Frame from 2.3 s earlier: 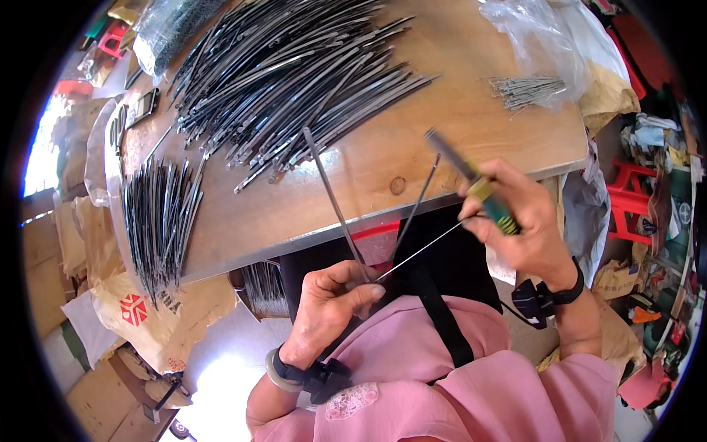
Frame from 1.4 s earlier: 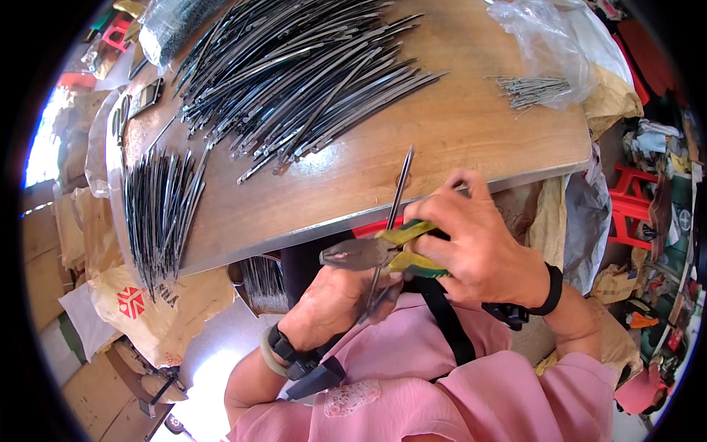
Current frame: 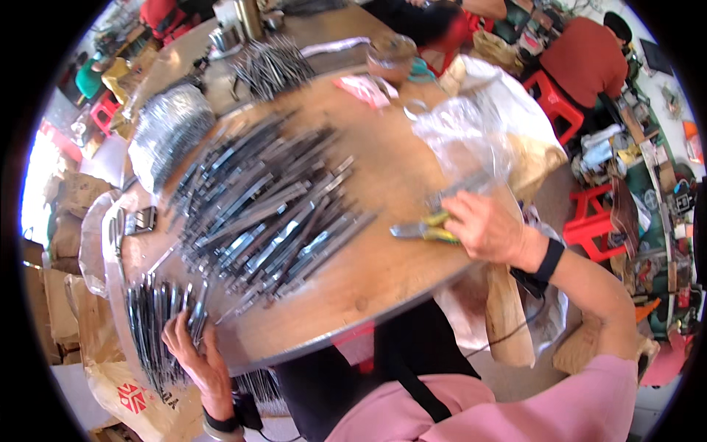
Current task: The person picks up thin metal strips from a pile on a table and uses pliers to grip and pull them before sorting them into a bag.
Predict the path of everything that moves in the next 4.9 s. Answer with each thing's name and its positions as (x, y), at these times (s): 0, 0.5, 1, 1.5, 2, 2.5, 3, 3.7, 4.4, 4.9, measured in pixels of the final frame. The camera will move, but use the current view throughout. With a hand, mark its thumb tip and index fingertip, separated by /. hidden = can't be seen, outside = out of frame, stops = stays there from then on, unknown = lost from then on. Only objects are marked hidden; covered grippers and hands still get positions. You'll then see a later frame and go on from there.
pliers with yellow-green handles: (429, 229) (421, 210) (444, 256) (442, 255) (446, 266) (495, 236) (369, 319) (356, 346) (422, 335) (406, 345)
hinged thin metal strip: (190, 323) hidden hidden hidden (272, 349) (338, 364) (356, 373) (349, 381) (335, 394) (356, 387)
thin hooked silver wire: hidden hidden (396, 320) (401, 342) (405, 360) (402, 330) (375, 353) (351, 393) hidden hidden
left hand: (206, 329)/(191, 314) (291, 342)/(288, 333) (371, 342)/(378, 327) (264, 313)/(255, 300) (263, 357)/(262, 349) (347, 370)/(346, 357) (364, 379)/(364, 375) (372, 363)/(378, 363) (333, 360)/(351, 376) (354, 361)/(361, 358)
right hand: (461, 234)/(456, 223) (455, 224)/(456, 213) (409, 319)/(408, 308) (454, 282)/(446, 277) (452, 307)/(445, 297) (474, 292)/(474, 275) (406, 331)/(398, 316) (398, 346)/(385, 338) (420, 359)/(414, 348) (416, 375)/(403, 354)

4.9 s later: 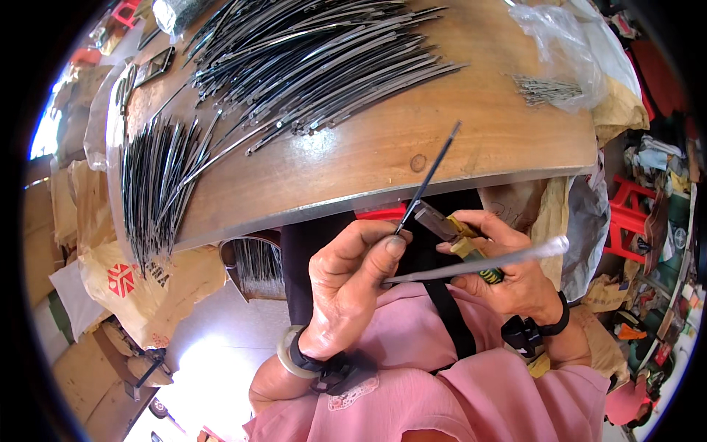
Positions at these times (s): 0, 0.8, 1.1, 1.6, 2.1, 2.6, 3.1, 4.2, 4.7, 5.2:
pliers with yellow-green handles: (458, 239) (413, 251) (407, 202) (501, 120) (502, 115) (565, 93) (522, 89) (570, 153) (475, 184) (411, 218)
hinged thin metal strip: (387, 278) (353, 282) (279, 239) (195, 183) hidden hidden hidden hidden hidden hidden
hinged thin metal strip: hidden hidden hidden hidden hidden hidden (299, 204) (372, 241) (375, 266) (380, 284)
thin hooked silver wire: hidden hidden hidden hidden hidden hidden hidden (450, 229) (423, 241) (383, 283)
left hand: (396, 239)/(403, 237) (356, 253)/(363, 241) (261, 238)/(265, 223) (193, 193)/(186, 178) (211, 199)/(196, 176) (209, 162)/(214, 151) (286, 208)/(291, 199) (385, 248)/(381, 235) (388, 278)/(384, 276) (373, 265)/(389, 243)
right hand: (458, 282)/(452, 248) (423, 280)/(424, 253) (419, 242)/(411, 208) (489, 153)/(486, 155) (495, 142)/(486, 149) (562, 119)/(559, 105) (557, 119)/(555, 107) (536, 201)/(534, 186) (476, 221)/(480, 197) (455, 239)/(451, 218)

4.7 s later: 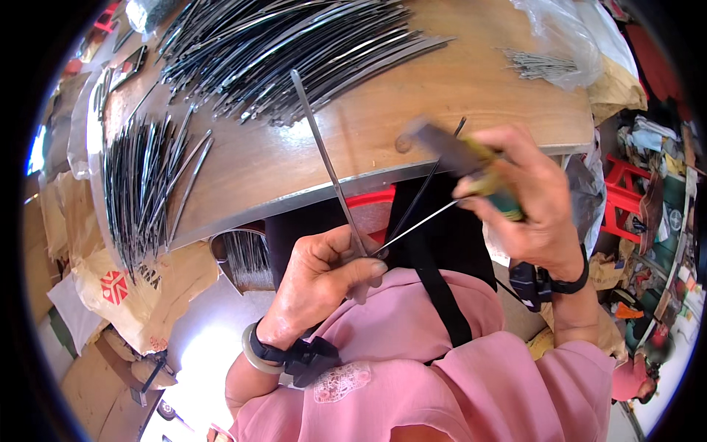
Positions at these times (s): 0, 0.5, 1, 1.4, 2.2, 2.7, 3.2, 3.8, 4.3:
pliers with yellow-green handles: (470, 164) (401, 202) (404, 237) (450, 232) (487, 74) (465, 59) (610, 91) (587, 157) (514, 162)
hinged thin metal strip: (365, 254) (371, 274) (373, 280) (375, 267) (176, 206) hidden hidden hidden hidden
hinged thin metal strip: hidden hidden hidden hidden hidden hidden hidden (250, 182) (348, 234)
thin hooked silver wire: (415, 227) (374, 273) hidden hidden hidden hidden hidden hidden hidden
thin hooked silver wire: hidden hidden hidden hidden hidden hidden hidden (487, 175) (424, 224)
left hand: (379, 266)/(375, 264) (363, 254)/(379, 229) (387, 226)/(405, 242) (388, 233)/(390, 231) (173, 212)/(173, 208) (301, 134)/(297, 116) (308, 118)/(304, 107) (283, 259)/(288, 209) (363, 252)/(366, 247)
right hand: (471, 203)/(476, 177) (450, 223)/(444, 201) (451, 231)/(447, 213) (455, 269)/(449, 236) (507, 127)/(510, 105) (499, 80)/(503, 75) (583, 102)/(594, 95) (582, 172)/(568, 147) (504, 207)/(514, 177)

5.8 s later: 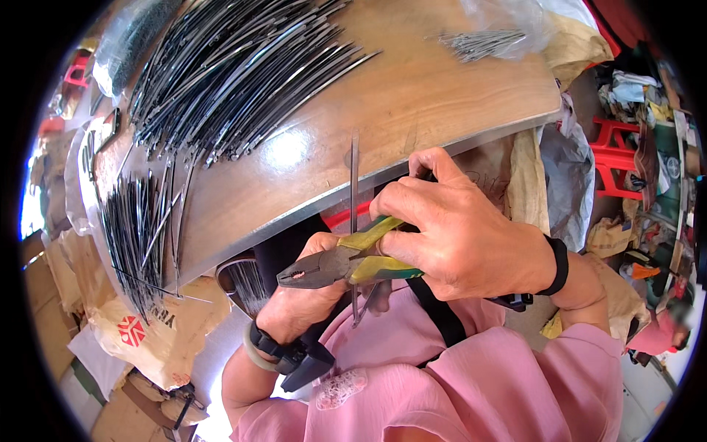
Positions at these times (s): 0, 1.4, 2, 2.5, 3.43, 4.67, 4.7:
pliers with yellow-green handles: (351, 261) (437, 115) (447, 3) (574, 40) (503, 51) (502, 54) (506, 57)
hinged thin metal strip: (355, 296) (186, 276) hidden hidden hidden hidden hidden
hinged thin metal strip: hidden hidden hidden hidden (244, 144) (233, 225) (232, 222)
thin hooked silver wire: hidden hidden hidden (476, 53) (425, 82) hidden hidden
left hand: (376, 263)/(383, 264) (192, 262)/(185, 258) (244, 162)/(243, 144) (259, 152)/(255, 143) (235, 148)/(241, 131) (228, 230)/(234, 222) (228, 230)/(234, 219)
right hand: (416, 250)/(403, 241) (455, 158)/(435, 119) (507, 45)/(505, 26) (546, 50)/(538, 44) (501, 88)/(495, 87) (498, 88)/(492, 96) (501, 92)/(492, 98)

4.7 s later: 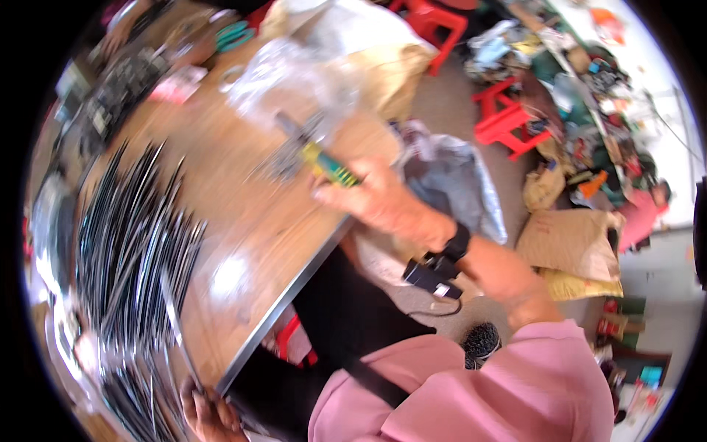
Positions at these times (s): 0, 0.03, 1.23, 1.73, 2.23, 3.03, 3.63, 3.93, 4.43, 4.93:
pliers with yellow-green handles: (314, 152) (317, 154) (352, 340) (305, 315) (286, 345) (290, 365) (334, 354) (307, 381) (299, 189) (305, 310)
hinged thin metal strip: (199, 387) (197, 385) (236, 353) (307, 388) (312, 401) (305, 409) (303, 404) (288, 419) (155, 412) hidden
thin hooked silver wire: hidden hidden (367, 383) (323, 356) (318, 378) (313, 407) hidden hidden hidden hidden
left hand: (198, 392)/(199, 384) (198, 392)/(198, 382) (292, 410)/(284, 403) (316, 399)/(313, 391) (324, 407)/(322, 400) (312, 377)/(318, 371) (286, 380)/(288, 374) (264, 397)/(265, 392) (159, 419)/(148, 411) (279, 325)/(291, 311)
right hand: (321, 193)/(326, 196) (324, 197)/(325, 200) (380, 354)/(375, 336) (347, 329)/(320, 320) (337, 341)/(320, 335) (341, 356)/(322, 351) (361, 384)/(343, 358) (339, 388)/(324, 369) (327, 212)/(325, 196) (336, 312)/(326, 299)

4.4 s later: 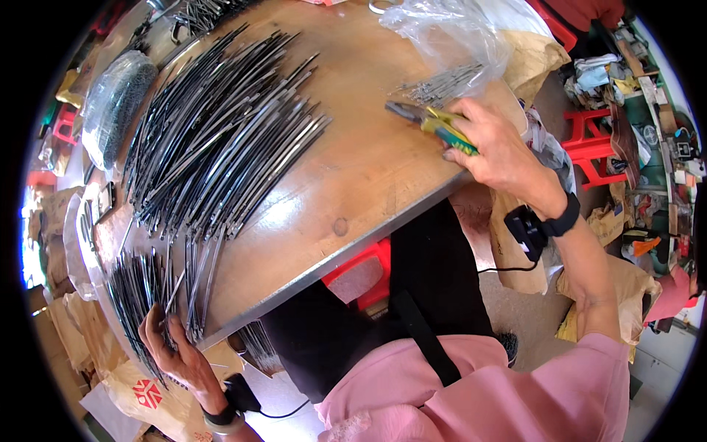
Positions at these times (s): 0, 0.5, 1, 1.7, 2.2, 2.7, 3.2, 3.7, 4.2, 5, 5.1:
pliers with yellow-green handles: (431, 123) (406, 240) (455, 193) (437, 189) (437, 193) (467, 207) (524, 173) (477, 245) (458, 250) (391, 280) (377, 273)
hinged thin metal strip: hidden hidden hidden hidden hidden hidden (337, 328) (356, 331) (354, 330) (367, 342) (363, 342)
thin hooked silver wire: hidden hidden (359, 268) (400, 271) (434, 272) (392, 287) (413, 292) (397, 310) (396, 298) (389, 318) (383, 315)
left hand: (170, 324)/(160, 313) (379, 246)/(392, 236) (306, 297)/(295, 270) (199, 293)/(184, 277) (248, 240)/(243, 231) (224, 236)/(222, 231) (338, 339)/(336, 292) (366, 335)/(367, 320) (362, 331)/(362, 320) (380, 346)/(383, 339) (376, 346)/(379, 340)
right hand: (453, 154)/(454, 138) (437, 252)/(436, 234) (444, 237)/(438, 228) (460, 222)/(448, 216) (457, 240)/(451, 230) (465, 253)/(460, 242) (504, 238)/(501, 219) (461, 274)/(461, 263) (458, 268)/(462, 257) (426, 293)/(418, 279) (419, 288)/(408, 274)

